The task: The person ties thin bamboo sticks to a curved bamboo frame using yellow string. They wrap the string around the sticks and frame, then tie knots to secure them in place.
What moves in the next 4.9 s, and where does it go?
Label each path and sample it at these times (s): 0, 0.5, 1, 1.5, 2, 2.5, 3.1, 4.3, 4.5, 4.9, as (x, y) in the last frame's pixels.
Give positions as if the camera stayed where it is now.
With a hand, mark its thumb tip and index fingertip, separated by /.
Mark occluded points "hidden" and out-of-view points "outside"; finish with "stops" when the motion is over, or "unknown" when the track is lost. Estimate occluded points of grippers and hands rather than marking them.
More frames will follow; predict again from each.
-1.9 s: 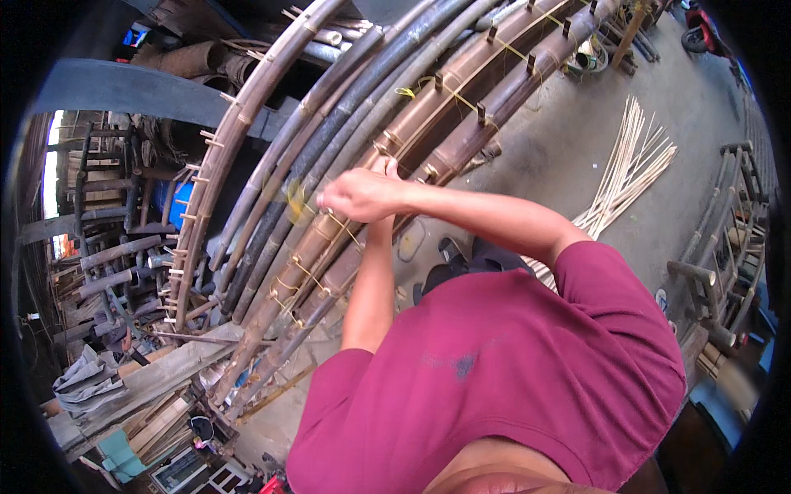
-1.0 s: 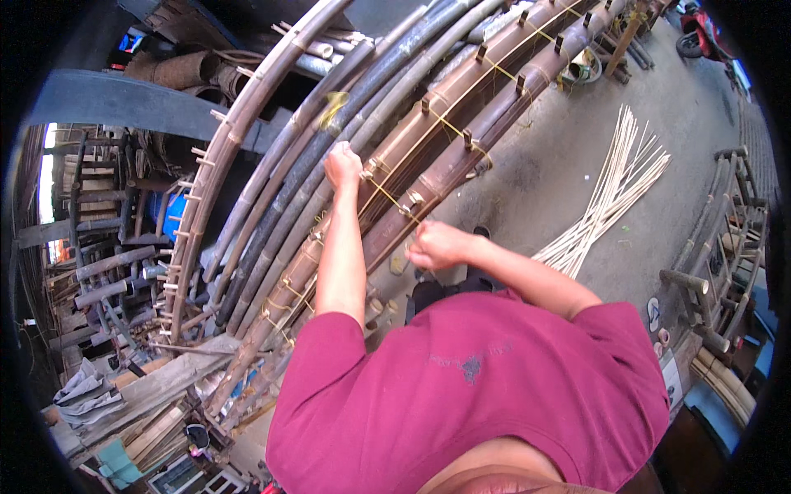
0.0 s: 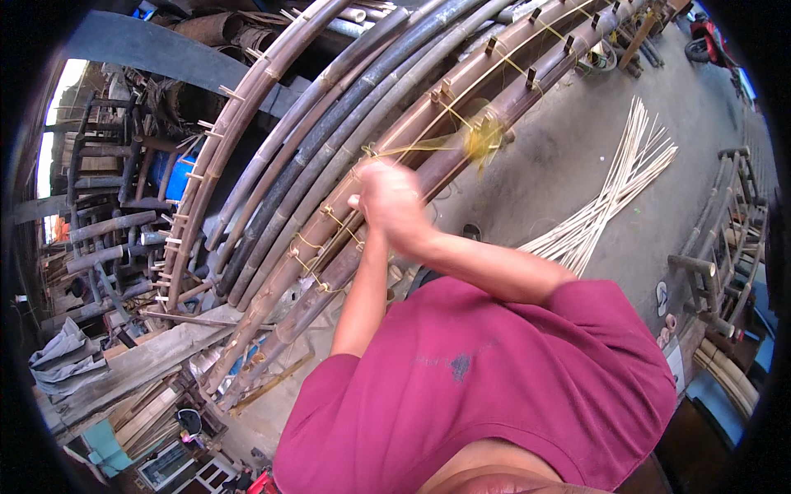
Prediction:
yellow string: (344, 225) (344, 225) (344, 225) (344, 225) (344, 225) (261, 256) (346, 220) (352, 224) stops
yellow string: (476, 138) (402, 230) (391, 175) (398, 174) stops
yellow string: (309, 269) (309, 269) (309, 269) (309, 269) (265, 226) hidden hidden (258, 274) (339, 326) (394, 302)
left hand: (394, 175)/(386, 172) (383, 175)/(384, 173) (360, 125)/(361, 126) (300, 234)/(295, 222) (204, 215)/(206, 215) (352, 224)/(344, 216) (321, 192)/(330, 191) (316, 265)/(320, 261) (294, 258)/(302, 255) (301, 203)/(294, 196)
right hand: (369, 182)/(370, 187) (390, 215)/(408, 218) (410, 235)/(418, 235) (434, 242)/(430, 243) (380, 267)/(378, 270) (285, 254)/(303, 247) (369, 287)/(384, 285) (304, 312)/(320, 308) (339, 319)/(354, 315) (406, 272)/(403, 288)

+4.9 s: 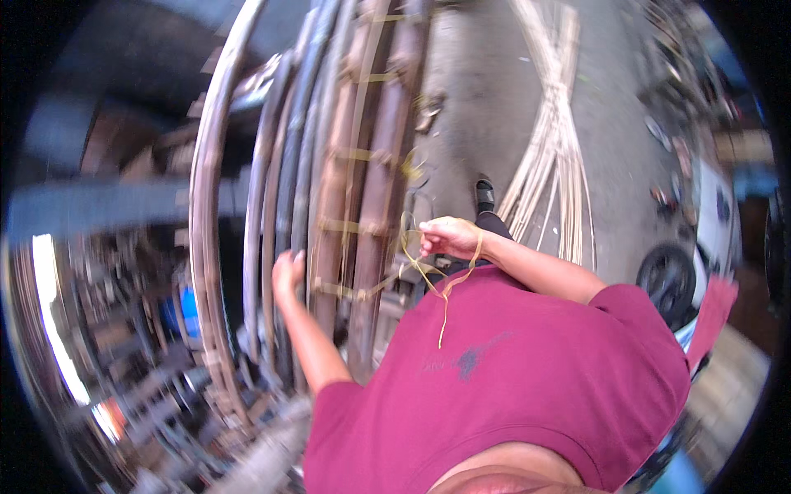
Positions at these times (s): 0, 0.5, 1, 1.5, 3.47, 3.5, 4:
thin bamboo stick: hidden hidden hidden (567, 104) outside outside outside
left hand: (299, 247)/(290, 247) (513, 113)/(508, 107) (559, 144)/(552, 141) (553, 148)/(547, 147) outside stops
right hand: (424, 234)/(431, 252) (519, 139)/(516, 142) (564, 129)/(568, 130) (567, 113)/(570, 112) outside outside outside

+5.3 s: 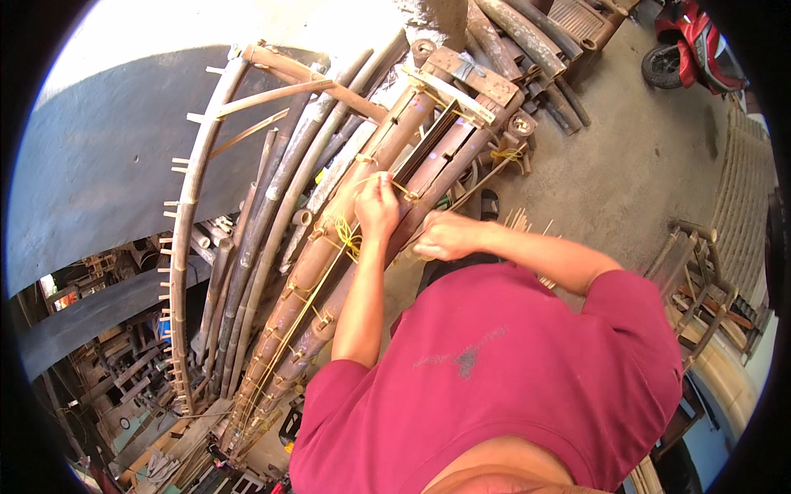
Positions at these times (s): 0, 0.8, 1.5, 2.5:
yellow string: (365, 210) (392, 178) stops
yellow string: (506, 156) (538, 136) (484, 161) (474, 184)
yellow string: (349, 252) (349, 252) (349, 252) (300, 274)
left hand: (382, 173)/(387, 174) (444, 119)/(430, 120) (435, 107)/(438, 112) (351, 238)/(342, 234)
right hand: (422, 251)/(439, 248) (461, 116)/(454, 122) (496, 176)/(508, 178) (320, 273)/(323, 278)

